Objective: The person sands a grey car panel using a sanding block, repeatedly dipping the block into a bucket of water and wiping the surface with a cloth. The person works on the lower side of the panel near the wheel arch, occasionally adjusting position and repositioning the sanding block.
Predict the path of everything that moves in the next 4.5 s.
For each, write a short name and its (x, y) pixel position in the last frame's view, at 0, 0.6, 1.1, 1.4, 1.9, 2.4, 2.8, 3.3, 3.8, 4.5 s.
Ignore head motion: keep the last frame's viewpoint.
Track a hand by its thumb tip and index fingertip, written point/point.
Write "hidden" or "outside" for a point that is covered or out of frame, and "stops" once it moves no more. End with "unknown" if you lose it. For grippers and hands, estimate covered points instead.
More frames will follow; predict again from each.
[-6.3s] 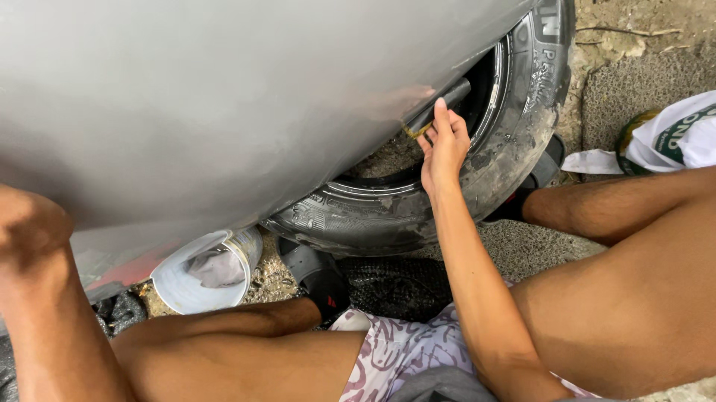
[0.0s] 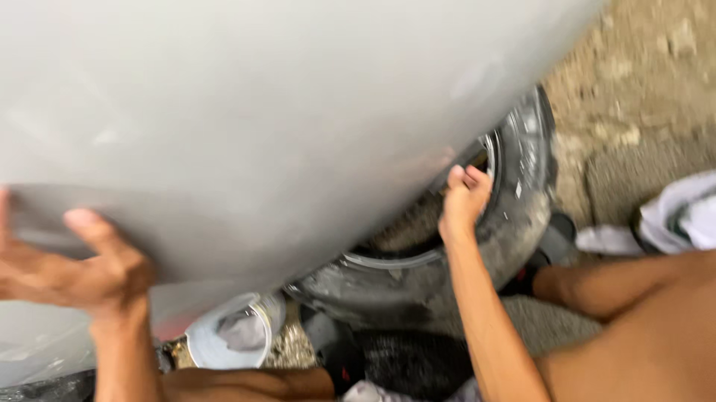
yellow sanding block wrapped in black sandpaper: (456, 170) (477, 145) (389, 157) (318, 167) (139, 193) outside (145, 275) outside (310, 144) (319, 163)
left hand: (84, 229)/(24, 214) (215, 168)/(175, 122) (211, 167)/(175, 121) (128, 185)/(62, 145) outside outside outside outside (114, 164)/(111, 145) (298, 180)/(287, 138)
right hand: (454, 167)/(466, 165) (465, 133)/(476, 129) unknown

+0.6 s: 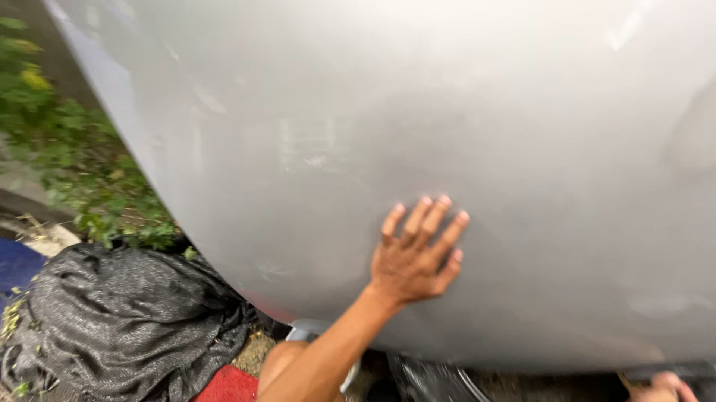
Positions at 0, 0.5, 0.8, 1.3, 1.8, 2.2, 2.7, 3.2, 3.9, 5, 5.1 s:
yellow sanding block wrapped in black sandpaper: (660, 374) (565, 323) (504, 291) (393, 232) (542, 116) (352, 280) (469, 86) (536, 276) (540, 294) (546, 296) (555, 300)
left hand: (457, 249)/(463, 212) (455, 247)/(463, 211) (413, 229)/(407, 192) (320, 207)/(303, 178) (302, 206)/(288, 178) (266, 197)/(263, 171) (348, 204)/(353, 178) (439, 220)/(442, 209) (528, 297)/(528, 263) (521, 298)/(530, 277) (530, 297)/(540, 280)

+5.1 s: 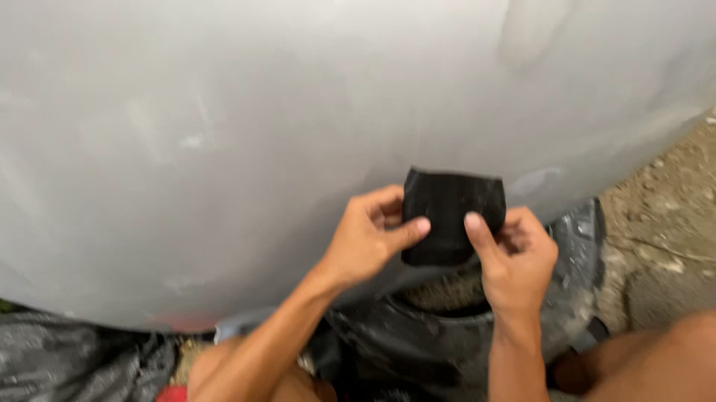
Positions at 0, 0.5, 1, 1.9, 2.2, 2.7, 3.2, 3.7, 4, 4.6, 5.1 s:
yellow sanding block wrapped in black sandpaper: (452, 217) (457, 234) (452, 229) (459, 265) (446, 273) (457, 255) (467, 208) (452, 227) (420, 254) (420, 281) (437, 269)
left hand: (430, 223)/(435, 203) (428, 239)/(438, 216) (420, 227)/(421, 216) (425, 256)/(424, 248) (419, 251)/(414, 235) (433, 234)/(426, 234) (464, 243)/(446, 209) (453, 260)/(430, 227) (419, 270)/(404, 223) (414, 290)/(421, 239) (421, 290)/(433, 221)
right hand: (472, 213)/(481, 219) (491, 236)/(479, 228) (485, 233)/(466, 218) (496, 272)/(454, 240) (485, 287)/(443, 242) (485, 259)/(449, 224) (478, 222)/(466, 200) (465, 241)/(459, 212) (448, 272)/(433, 254) (435, 275)/(441, 249) (449, 291)/(459, 249)

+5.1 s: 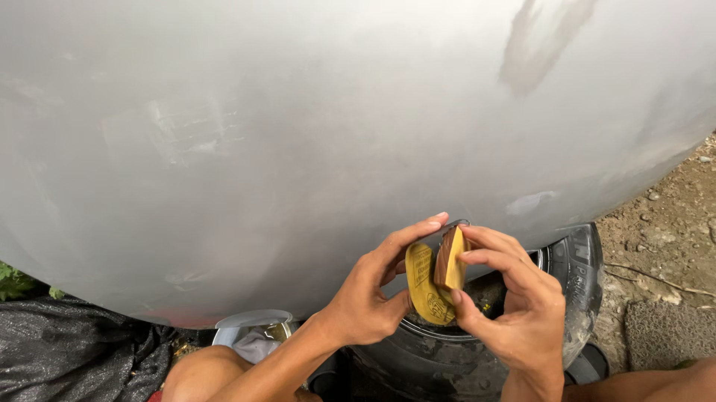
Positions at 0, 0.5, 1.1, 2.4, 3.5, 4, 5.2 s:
yellow sanding block wrapped in black sandpaper: (441, 271) (442, 273) (443, 252) (444, 248) (427, 92) (379, 193) (411, 174)
left hand: (425, 292)/(439, 224) (426, 296)/(447, 225) (438, 285)/(437, 227) (439, 257)/(424, 250) (299, 171)/(273, 137) (271, 164)/(248, 121) (239, 171)/(241, 132)
right hand: (451, 294)/(462, 253) (448, 297)/(460, 250) (442, 283)/(454, 238) (468, 260)/(444, 239) (409, 115)/(434, 115) (366, 206)/(379, 192) (390, 188)/(404, 178)

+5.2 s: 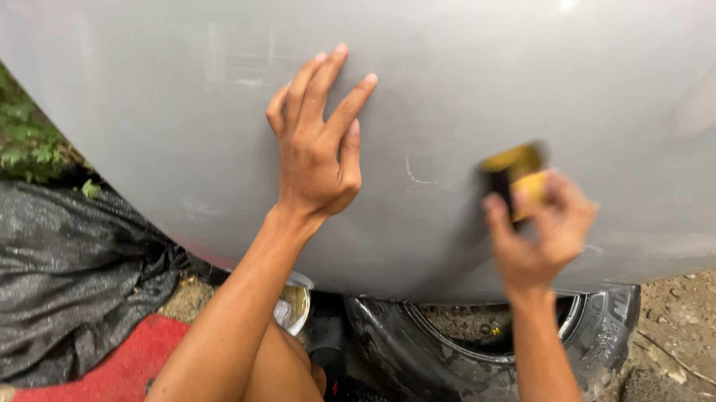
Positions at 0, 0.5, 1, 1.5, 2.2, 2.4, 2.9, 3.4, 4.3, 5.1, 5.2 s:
yellow sanding block wrapped in black sandpaper: (517, 184) (413, 228) (423, 143) (562, 84) (450, 212) (483, 276) (462, 287) (475, 293) (488, 304) (587, 288) (562, 284)
left hand: (349, 125)/(370, 83) (323, 114)/(323, 66) (338, 114)/(327, 63) (341, 112)/(325, 59) (347, 113)/(323, 63) (351, 116)/(317, 70) (386, 131)/(368, 58) (473, 206)/(514, 138) (469, 211)/(502, 144) (456, 212)/(481, 146) (457, 210)/(484, 143)
right hand: (484, 191)/(509, 185) (409, 238)/(428, 231) (420, 178)/(444, 169) (518, 113)/(551, 110) (435, 233)/(462, 235) (454, 275)/(480, 280) (448, 285)/(472, 289) (466, 290)/(496, 291) (480, 303)/(501, 307) (561, 293)/(570, 299) (551, 293)/(571, 297)

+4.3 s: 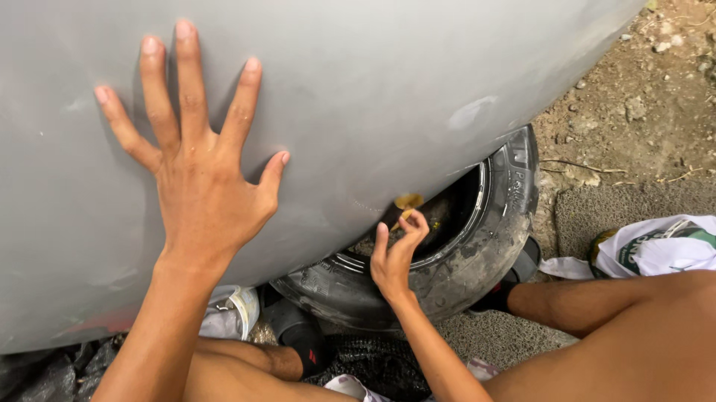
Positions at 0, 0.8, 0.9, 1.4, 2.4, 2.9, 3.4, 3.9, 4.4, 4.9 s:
yellow sanding block wrapped in black sandpaper: (404, 211) (477, 152) (452, 161) (421, 175) (416, 215) (412, 219) (444, 198) (454, 190) (386, 238) (370, 245)
left hand: (287, 157)/(263, 67) (280, 162)/(251, 79) (279, 161)/(252, 74) (267, 169)/(237, 80) (249, 180)/(214, 105) (259, 169)/(226, 94) (250, 181)/(223, 100) stops
right hand: (396, 215)/(417, 208) (457, 169)/(470, 169) (445, 176)/(465, 169) (419, 186)/(441, 176) (436, 202)/(430, 206) (423, 210)/(416, 216) (454, 193)/(445, 197) (467, 184)/(449, 186) (400, 225)/(388, 221) (396, 226)/(382, 225)

